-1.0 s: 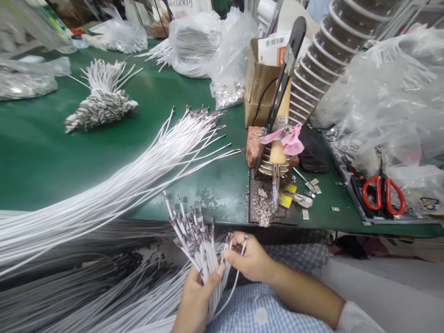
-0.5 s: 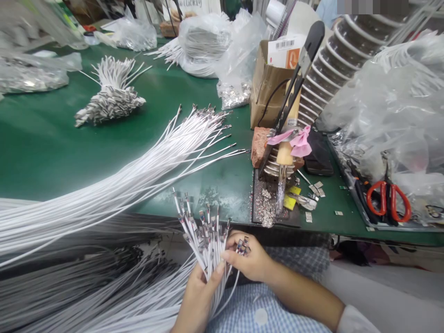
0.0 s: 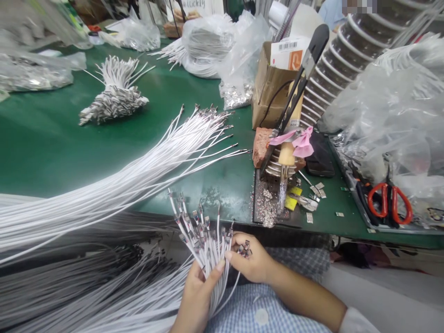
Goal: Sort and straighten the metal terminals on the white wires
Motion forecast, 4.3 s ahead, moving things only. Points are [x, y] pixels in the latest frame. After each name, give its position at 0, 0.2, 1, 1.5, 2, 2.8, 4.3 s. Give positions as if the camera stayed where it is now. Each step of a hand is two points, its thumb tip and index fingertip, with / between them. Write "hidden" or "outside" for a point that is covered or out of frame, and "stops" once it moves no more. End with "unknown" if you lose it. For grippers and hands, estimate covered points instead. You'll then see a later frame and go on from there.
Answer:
bunch of white wires with metal terminals: [210, 254] [211, 256] [210, 257] [211, 259] [209, 259] [203, 262] [214, 263]
left hand: [223, 260]/[217, 247] [223, 261]/[216, 245] [224, 263]/[218, 247] [223, 264]/[218, 249] [222, 265]/[218, 257] [219, 266]/[218, 265] [230, 269]/[227, 257]
right hand: [225, 256]/[227, 258] [224, 253]/[227, 262] [224, 254]/[228, 258] [224, 257]/[232, 256] [225, 258]/[230, 259] [216, 263]/[223, 261] [221, 255]/[228, 259]

